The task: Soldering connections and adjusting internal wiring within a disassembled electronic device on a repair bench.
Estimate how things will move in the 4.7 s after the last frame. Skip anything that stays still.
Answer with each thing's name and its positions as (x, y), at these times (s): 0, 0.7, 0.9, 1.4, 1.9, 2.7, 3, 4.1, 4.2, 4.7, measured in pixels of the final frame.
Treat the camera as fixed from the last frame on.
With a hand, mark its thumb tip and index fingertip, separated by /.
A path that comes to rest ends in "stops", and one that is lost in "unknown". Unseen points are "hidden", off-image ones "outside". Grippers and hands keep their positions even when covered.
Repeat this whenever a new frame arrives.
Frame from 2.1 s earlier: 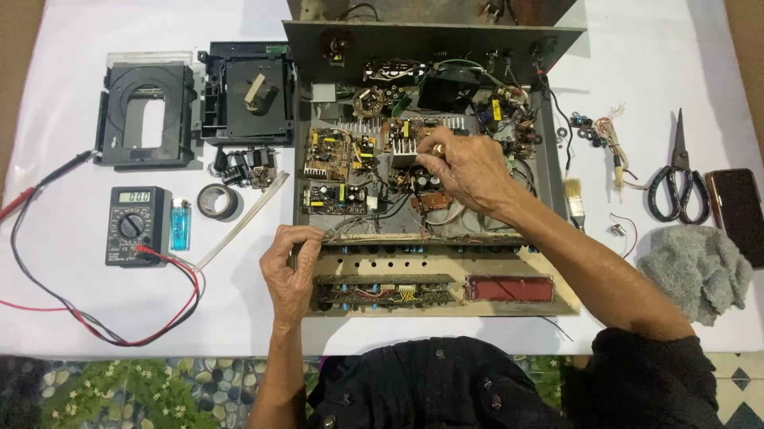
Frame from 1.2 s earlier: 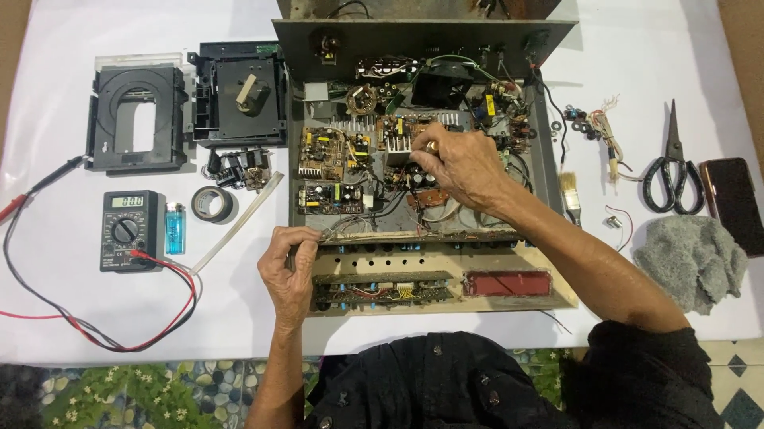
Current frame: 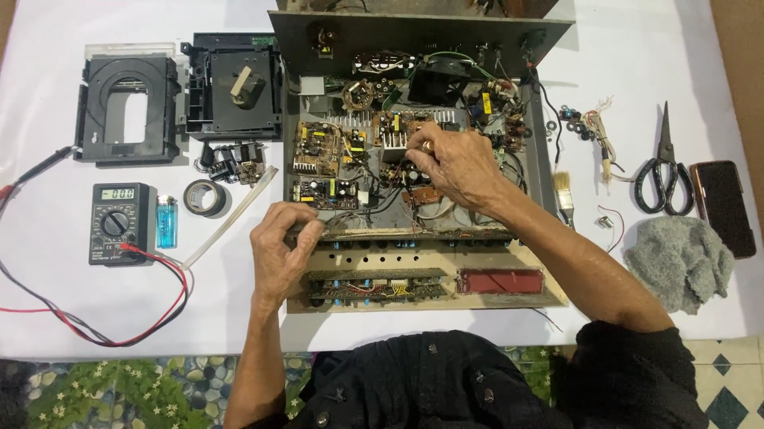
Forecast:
left hand: (318, 218)/(316, 225) (305, 217)/(315, 218) (305, 217)/(318, 218) (306, 219)/(318, 219) (305, 220)/(317, 220) (372, 220)/(372, 214) (387, 218)/(377, 209) (388, 218)/(371, 213) stops

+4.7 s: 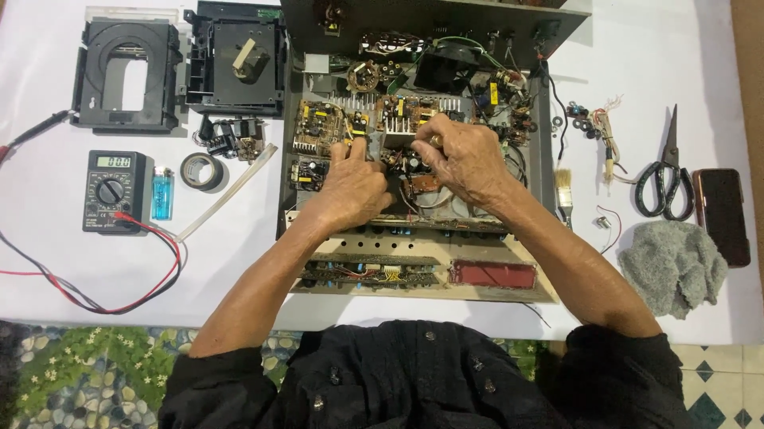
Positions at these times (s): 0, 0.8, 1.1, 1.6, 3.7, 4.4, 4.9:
clear tester screwdriver with brass cap: (434, 141) (441, 138) (439, 141) (452, 129) hidden hidden hidden
left hand: (387, 206)/(371, 198) (385, 199)/(367, 200) (386, 200)/(368, 201) (387, 173)/(381, 169) unknown
right hand: (416, 143)/(425, 137) (421, 139)/(426, 136) (418, 143)/(425, 138) (432, 128)/(436, 128) (191, 370)/(224, 310) (214, 375)/(238, 305) (297, 333)/(227, 242)

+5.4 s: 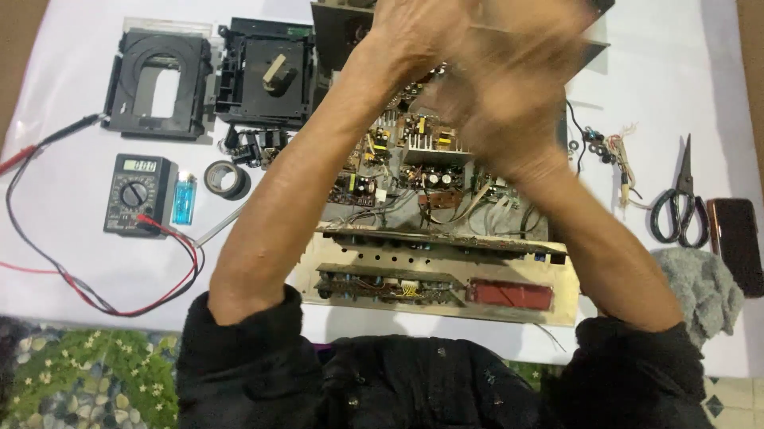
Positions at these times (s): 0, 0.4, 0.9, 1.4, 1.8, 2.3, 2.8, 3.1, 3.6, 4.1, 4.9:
clear tester screwdriver with brass cap: hidden (492, 51) (458, 87) (450, 93) (442, 99) (388, 120) (390, 115) (395, 111) (394, 114) (398, 111) (394, 118)
left hand: (461, 18)/(454, 25) (467, 59)/(459, 40) (354, 148)/(356, 135) (336, 154)/(332, 142) (355, 155)/(357, 146) (345, 165)/(350, 161) (337, 166)/(361, 157) (343, 168)/(366, 156) (340, 169)/(365, 157) (342, 169)/(366, 157) (371, 148)/(364, 142)
right hand: (429, 68)/(450, 24) (462, 50)/(471, 21) (439, 88)/(436, 94) (431, 96)/(432, 98) (420, 96)/(423, 99) (380, 124)/(380, 119) (379, 124)/(380, 112) (382, 119)/(384, 109) (384, 120)/(389, 114) stops

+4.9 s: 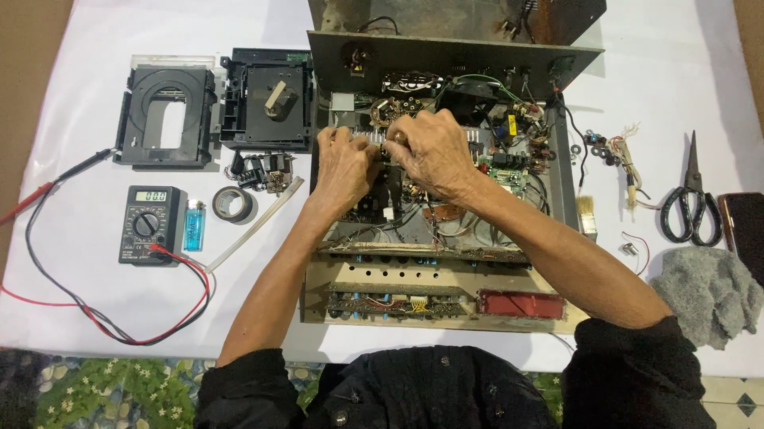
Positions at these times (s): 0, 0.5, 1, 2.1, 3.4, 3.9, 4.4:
clear tester screwdriver with brass cap: (398, 138) (400, 135) (406, 127) (412, 127) (374, 166) (377, 159) (382, 154)
left hand: (376, 166)/(369, 161) (379, 163)/(369, 159) (380, 163)/(369, 160) (680, 211)/(694, 275) (314, 189)/(312, 186) stops
right hand: (388, 140)/(393, 136) (389, 138)/(393, 133) (394, 134)/(399, 127) (396, 131)/(400, 126) (368, 173)/(370, 159) (374, 170)/(372, 154) (376, 164)/(374, 155)

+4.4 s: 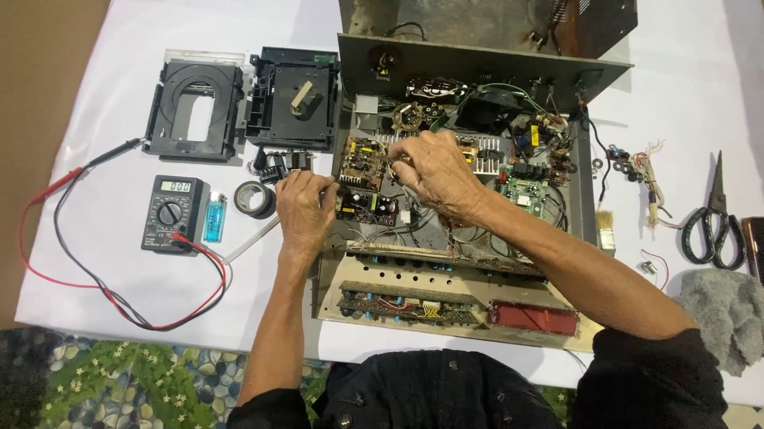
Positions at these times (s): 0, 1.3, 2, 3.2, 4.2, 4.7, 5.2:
clear tester screwdriver with brass cap: (402, 158) (464, 129) (507, 113) (430, 151) (429, 165) (431, 164) (421, 173)
right hand: (396, 168)/(394, 159) (534, 146)/(546, 162) (525, 154)/(523, 159) (421, 163)/(416, 148) (410, 172)/(410, 160) (416, 172)/(420, 163) (408, 171)/(406, 165)

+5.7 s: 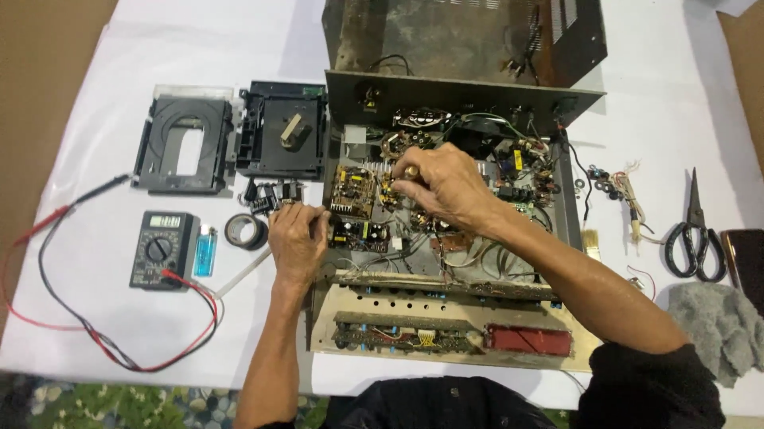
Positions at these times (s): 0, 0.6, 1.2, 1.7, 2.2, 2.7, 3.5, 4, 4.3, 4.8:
clear tester screwdriver with brass cap: (408, 173) (402, 182) (416, 168) (419, 172) (411, 170) (403, 177) (398, 174) (430, 150) (425, 151) (420, 157)
left hand: (325, 214)/(321, 216) (325, 214)/(321, 216) (335, 204)/(334, 200) (367, 215)/(371, 207) (359, 224)/(374, 212) (358, 222)/(380, 208) (347, 209)/(368, 206) (332, 201)/(340, 196) (330, 203)/(336, 199) (328, 209)/(333, 204)
right hand: (396, 183)/(399, 176) (393, 192)/(400, 184) (401, 181)/(403, 176) (402, 186)/(402, 181) (399, 176)/(392, 167) (391, 186)/(384, 171) (388, 184)/(382, 169) (415, 156)/(415, 151) (412, 159)/(412, 149) (409, 165)/(408, 155)

